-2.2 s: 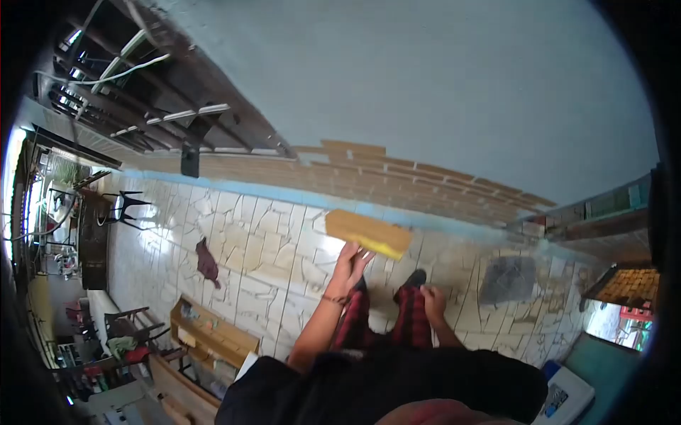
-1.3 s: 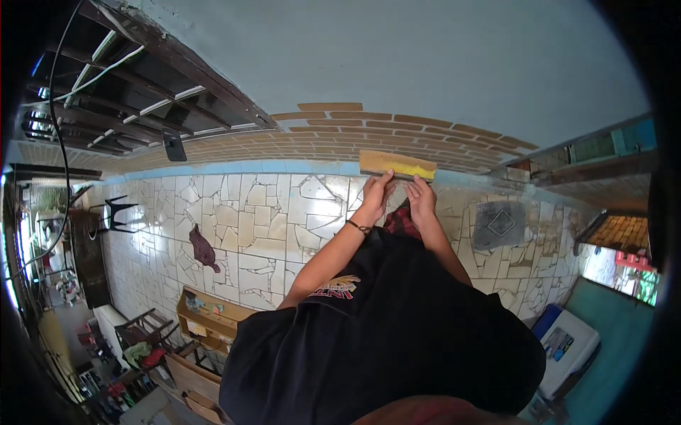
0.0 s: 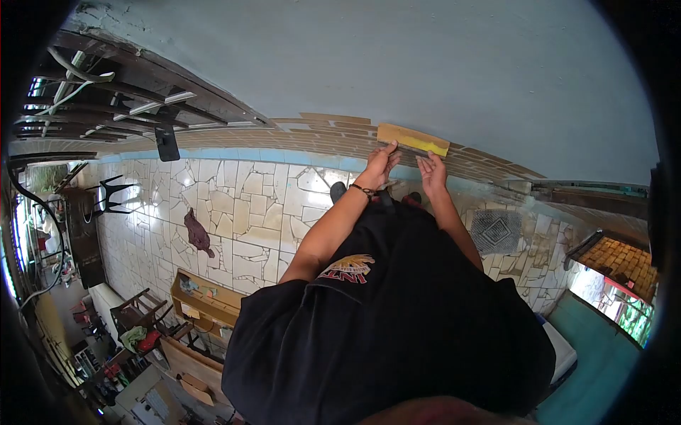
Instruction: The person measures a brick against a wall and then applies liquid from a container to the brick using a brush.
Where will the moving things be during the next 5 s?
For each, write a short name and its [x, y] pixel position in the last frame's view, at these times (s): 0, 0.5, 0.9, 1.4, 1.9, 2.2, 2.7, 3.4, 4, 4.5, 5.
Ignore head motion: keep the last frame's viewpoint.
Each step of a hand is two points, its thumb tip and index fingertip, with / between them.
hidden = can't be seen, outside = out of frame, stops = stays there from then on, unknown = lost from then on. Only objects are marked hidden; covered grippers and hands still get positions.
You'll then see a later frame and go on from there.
left hand: [394, 141]/[392, 147] [393, 140]/[393, 144] [394, 138]/[393, 142] [392, 139]/[395, 140] [393, 138]/[394, 142] [394, 137]/[393, 143] [402, 141]/[382, 144] [401, 140]/[398, 145] [407, 144]/[390, 144] [406, 142]/[397, 142] [406, 138]/[398, 139]

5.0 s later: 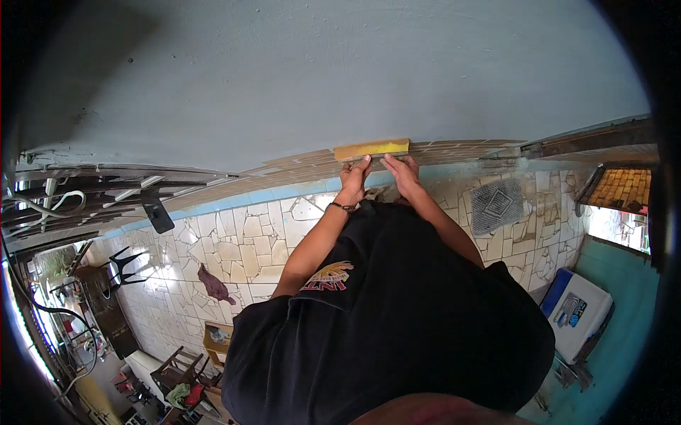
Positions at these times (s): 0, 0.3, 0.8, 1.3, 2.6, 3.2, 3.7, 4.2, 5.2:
right hand: [388, 155]/[396, 158] [389, 152]/[396, 155] [388, 150]/[395, 151] [387, 149]/[394, 151] [394, 147]/[396, 154] [394, 143]/[396, 150] [388, 152]/[397, 154] [388, 156]/[396, 159] [390, 158]/[400, 162]

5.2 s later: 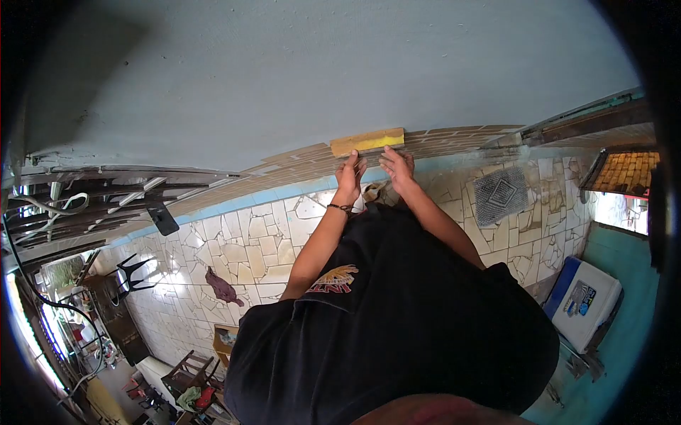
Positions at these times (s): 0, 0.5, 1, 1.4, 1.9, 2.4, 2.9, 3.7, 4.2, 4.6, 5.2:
right hand: [387, 148]/[397, 152] [387, 148]/[388, 149] [389, 144]/[391, 149] [390, 140]/[394, 145] [389, 135]/[392, 141] [388, 134]/[393, 141] [389, 138]/[389, 142] [389, 145]/[387, 147] stops

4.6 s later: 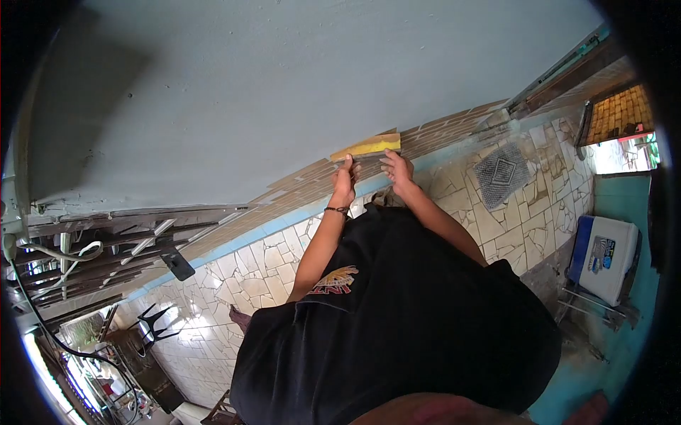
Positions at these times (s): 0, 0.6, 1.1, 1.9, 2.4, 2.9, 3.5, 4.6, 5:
paint-coated yellow sponge block: [365, 149] [365, 146] [366, 147] [365, 146] [365, 145] [365, 145] [365, 145] [370, 157] [380, 163]
left hand: [349, 155]/[354, 161] [351, 157]/[356, 162] [352, 157]/[357, 162] [351, 155]/[356, 160] [350, 154]/[356, 159] [350, 153]/[353, 157] [348, 153]/[353, 154] [351, 169]/[358, 169] [361, 178]/[369, 175]
right hand: [386, 151]/[386, 153] [388, 148]/[387, 151] [389, 144]/[388, 149] [388, 142]/[387, 145] [387, 140]/[386, 144] [385, 138]/[385, 142] [386, 139]/[384, 141] [395, 152]/[393, 155] [421, 149]/[408, 161]

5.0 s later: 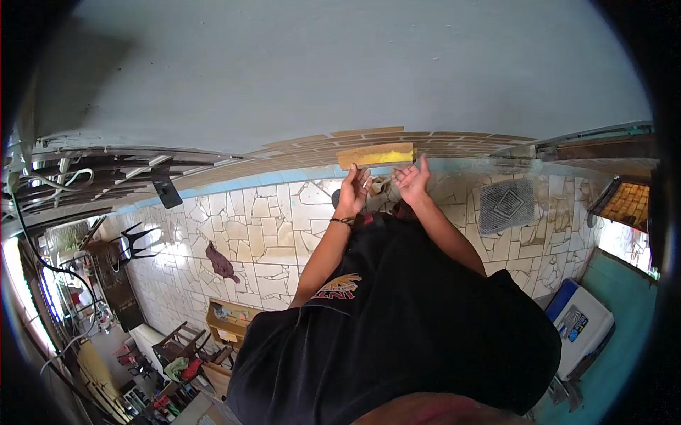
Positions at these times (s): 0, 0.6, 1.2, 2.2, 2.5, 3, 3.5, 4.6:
paint-coated yellow sponge block: [376, 156] [352, 205] [340, 232] [372, 157] [372, 148] [370, 143] [368, 142] [367, 139]
left hand: [351, 165]/[361, 164] [332, 215]/[347, 207] [325, 253]/[332, 249] [352, 165]/[357, 167] [351, 154]/[355, 157] [348, 151]/[352, 153] stops
right hand: [422, 156]/[404, 164] [367, 213]/[345, 222] [350, 242]/[350, 236] [374, 164]/[381, 159] [374, 153]/[376, 149] [371, 152]/[376, 147] [370, 148]/[373, 145] [370, 146]/[373, 144]

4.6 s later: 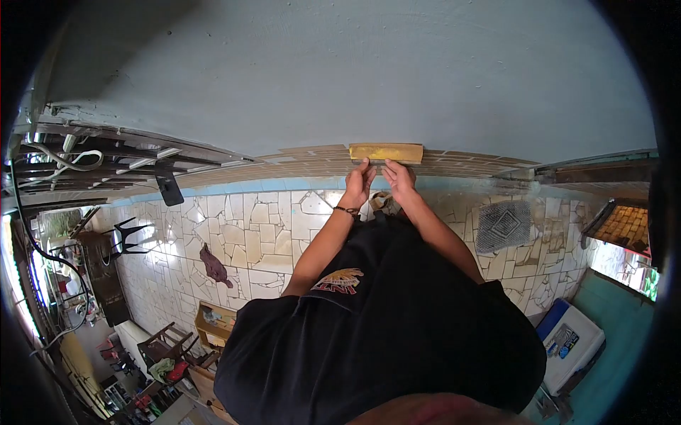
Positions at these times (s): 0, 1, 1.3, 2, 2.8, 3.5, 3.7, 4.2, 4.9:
right hand: [388, 160]/[390, 158] [397, 159]/[397, 159] [399, 158]/[397, 159] [398, 150]/[396, 151] [398, 151]/[398, 153] [397, 166]/[396, 167] [396, 167]/[396, 168] [396, 162]/[395, 164] [396, 161]/[395, 162]

